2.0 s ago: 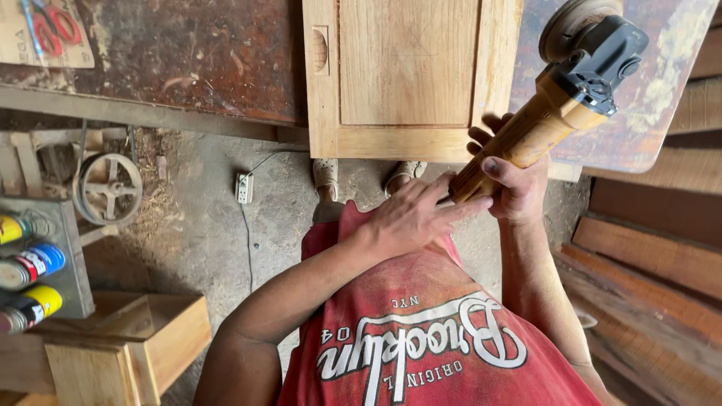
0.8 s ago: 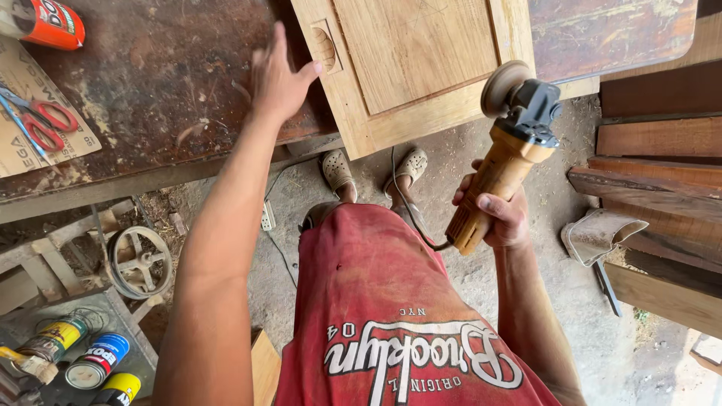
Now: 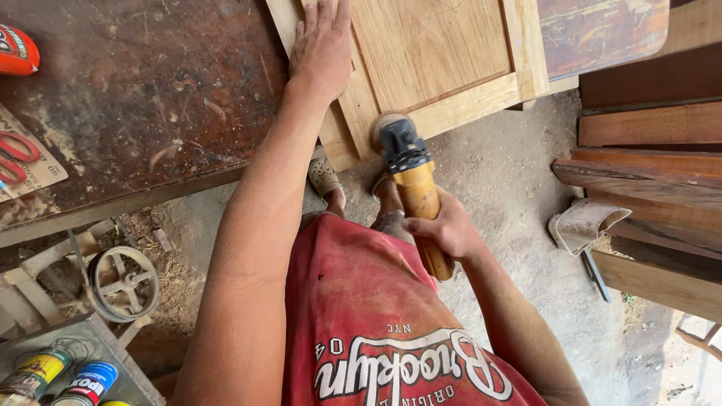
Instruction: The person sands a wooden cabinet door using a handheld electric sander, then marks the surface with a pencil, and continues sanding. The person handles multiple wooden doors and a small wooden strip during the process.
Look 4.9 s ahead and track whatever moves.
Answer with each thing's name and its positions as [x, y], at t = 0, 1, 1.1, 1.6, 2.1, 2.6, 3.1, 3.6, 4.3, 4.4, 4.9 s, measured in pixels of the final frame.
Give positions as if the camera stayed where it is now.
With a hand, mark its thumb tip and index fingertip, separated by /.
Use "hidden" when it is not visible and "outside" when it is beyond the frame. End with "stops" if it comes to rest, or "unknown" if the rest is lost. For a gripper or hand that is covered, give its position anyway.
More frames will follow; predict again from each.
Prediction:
yellow and black electric sander: [414, 189] [517, 152] [533, 148] [536, 148] [514, 149] [499, 149] [541, 138] [543, 144] [425, 179] [432, 178] [425, 183]
small square wooden cabinet door: [426, 43] [439, 40] [448, 35] [477, 18] [497, 5] [491, 4] [479, 13] [471, 21] [435, 40] [431, 44] [425, 49]
left hand: [335, 35]/outside [371, 96]/outside [373, 95]/outside [388, 93]/outside [394, 89]/outside [391, 91]/outside [385, 93]/outside [383, 92]/[383, 2] [370, 78]/[372, 8] [367, 76]/[370, 10] [363, 77]/[365, 20]
right hand: [406, 225]/[409, 196] [500, 168]/[499, 168] [513, 164]/[511, 163] [519, 168]/[519, 165] [506, 172]/[505, 163] [494, 173]/[493, 163] [526, 158]/[525, 151] [525, 165]/[521, 163] [411, 205]/[416, 189] [413, 201]/[419, 191] [411, 208]/[418, 199]

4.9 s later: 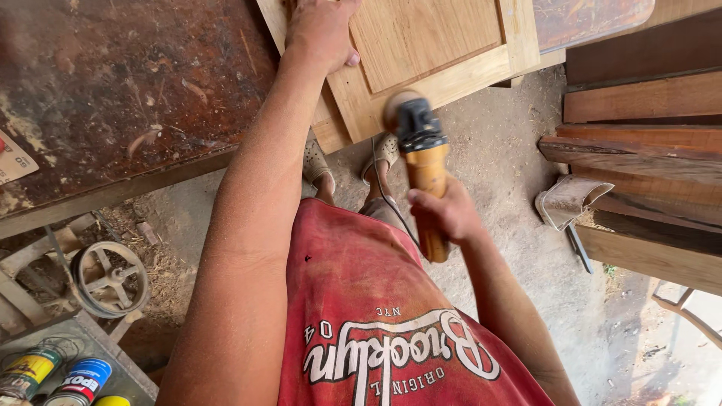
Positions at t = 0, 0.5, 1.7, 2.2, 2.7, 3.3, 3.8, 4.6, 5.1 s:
yellow and black electric sander: [424, 169] [384, 170] [500, 128] [472, 146] [519, 134] [398, 180] [380, 172] [391, 170] [538, 110]
small square wooden cabinet door: [422, 29] [421, 24] [411, 19] [413, 17] [419, 16] [426, 16] [419, 17] [410, 16] outside
left hand: [358, 61]/[358, 1] [351, 40]/outside [355, 50]/outside [357, 49]/outside [361, 46]/outside [353, 42]/outside [349, 43]/outside [343, 34]/outside [359, 28]/outside
right hand: [411, 195]/[417, 186] [381, 198]/[383, 178] [489, 146]/[489, 141] [461, 169]/[460, 163] [505, 148]/[499, 149] [395, 206]/[393, 185] [375, 197]/[381, 181] [390, 199]/[391, 177] [523, 132]/[519, 131]

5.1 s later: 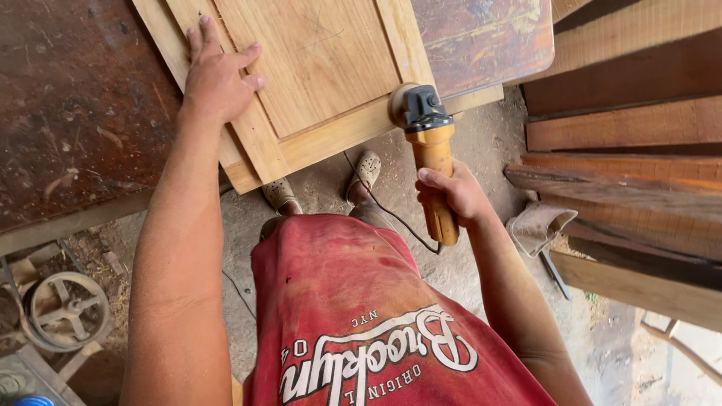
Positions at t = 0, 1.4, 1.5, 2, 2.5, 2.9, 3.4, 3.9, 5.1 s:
yellow and black electric sander: [431, 156] [408, 201] [385, 195] [391, 143] [431, 73] [445, 40] [447, 34] [407, 88] [454, 55]
small square wooden cabinet door: [307, 51] [303, 59] [301, 56] [295, 48] [280, 49] [279, 49] [277, 45] [275, 40] [277, 36]
left hand: [264, 86]/[256, 49] [268, 123]/[222, 92] [281, 122]/[227, 87] [249, 116]/[220, 78] [294, 143]/[223, 88] stops
right hand: [417, 176]/[420, 174] [410, 230]/[407, 209] [392, 228]/[388, 207] [395, 173]/[390, 154] [432, 100]/[431, 91] [442, 67]/[441, 60] [444, 57]/[445, 52] [414, 109]/[407, 95] [450, 74]/[447, 71]

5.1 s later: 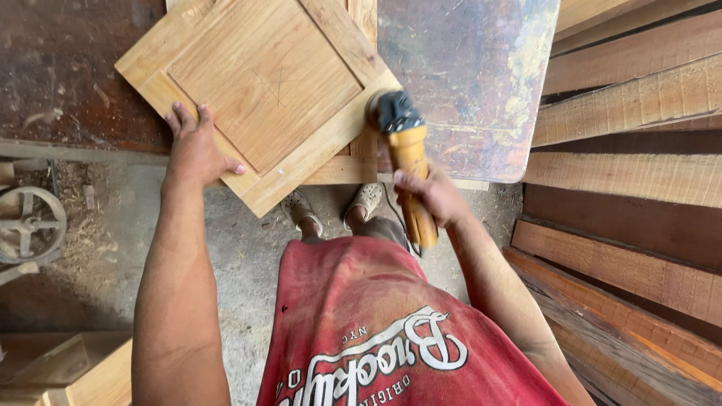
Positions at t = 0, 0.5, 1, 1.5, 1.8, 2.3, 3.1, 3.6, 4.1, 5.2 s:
yellow and black electric sander: [407, 160] [395, 167] [279, 236] [275, 240] [301, 219] [301, 241] [334, 201] [383, 165] [286, 241] [335, 195]
small square wooden cabinet door: [266, 79] [256, 97] [279, 99] [284, 103] [280, 107] [279, 102] [266, 89] [270, 94] [278, 96] [277, 95]
left hand: [246, 171]/[199, 104] [242, 172]/[193, 111] [204, 129]/[194, 92] [215, 134]/[202, 99] [213, 147]/[198, 99] [210, 149]/[204, 99] [224, 156]/[202, 98] [223, 154]/[197, 98] [207, 136]/[189, 89] [217, 141]/[202, 88]
right hand: [396, 177]/[400, 169] [386, 186]/[391, 180] [274, 265]/[282, 242] [266, 267]/[279, 248] [290, 244]/[304, 231] [294, 268]/[305, 249] [331, 226]/[340, 209] [368, 187]/[377, 177] [279, 268]/[283, 242] [320, 216]/[336, 204]

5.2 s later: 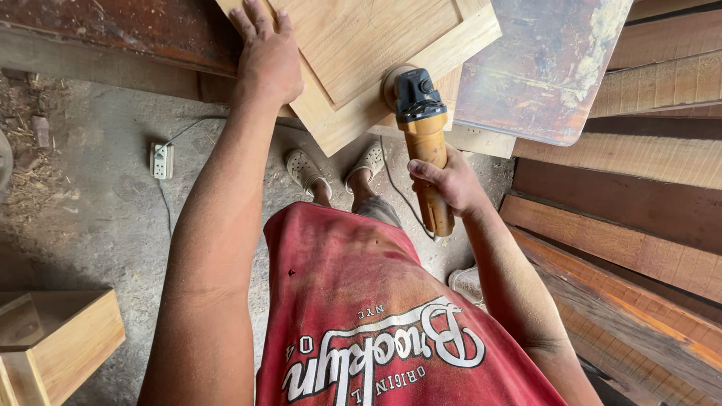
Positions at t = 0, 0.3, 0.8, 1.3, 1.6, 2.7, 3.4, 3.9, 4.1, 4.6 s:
yellow and black electric sander: [424, 144] [449, 129] [453, 132] [485, 104] [501, 96] [385, 173] [400, 152] [387, 171] [426, 136] [457, 101]
small square wooden cabinet door: [361, 28] [356, 20] [352, 11] outside [344, 12] [362, 27] [359, 21] [359, 5] outside outside
left hand: [284, 73]/[277, 7] [303, 89]/[279, 9] [306, 86]/[278, 8] [304, 89]/[277, 15] [300, 92]/[273, 16] [301, 81]/[277, 7] [304, 77]/[292, 18] [297, 66]/[285, 15] [310, 99]/[283, 42] [347, 153]/[325, 106]
right hand: [411, 165]/[418, 156] [438, 149]/[443, 141] [447, 157]/[445, 147] [474, 128]/[473, 122] [489, 118]/[486, 112] [375, 198]/[378, 184] [389, 175]/[396, 167] [381, 192]/[381, 173] [417, 156]/[418, 144] [450, 123]/[448, 113]

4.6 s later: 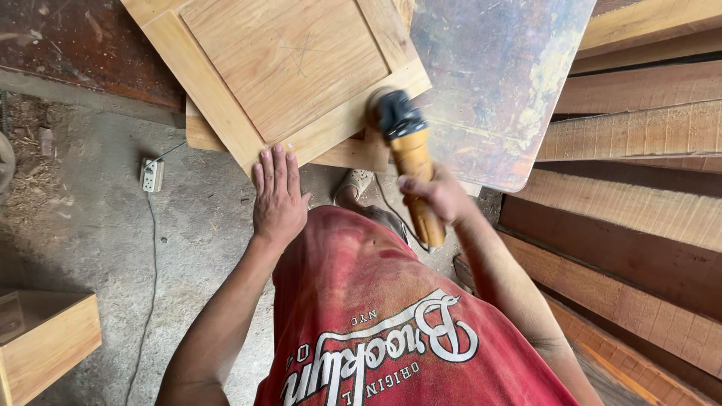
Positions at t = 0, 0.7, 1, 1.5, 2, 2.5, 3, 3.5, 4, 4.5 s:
yellow and black electric sander: [411, 160] [451, 180] [444, 224] [353, 227] [322, 229] [299, 228] [305, 217] [349, 206] [417, 183] [309, 229]
small square wooden cabinet door: [284, 47] [271, 72] [276, 119] [244, 62] [289, 82] [305, 86] [304, 92] [303, 88] [303, 82] [308, 86]
left hand: [309, 196]/[286, 153] [262, 187]/[273, 152] [200, 196]/[243, 180] [166, 104]/[124, 90] [197, 85]/[153, 33] [251, 122]/[212, 37] [255, 114]/[222, 37] [259, 127]/[223, 35] stops
right hand: [400, 181]/[404, 169] [440, 204]/[435, 188] [431, 245]/[429, 225] [343, 256]/[351, 242] [310, 271]/[318, 242] [288, 262]/[297, 235] [292, 239]/[302, 229] [332, 222]/[345, 216] [400, 194]/[403, 196] [296, 252]/[306, 229]

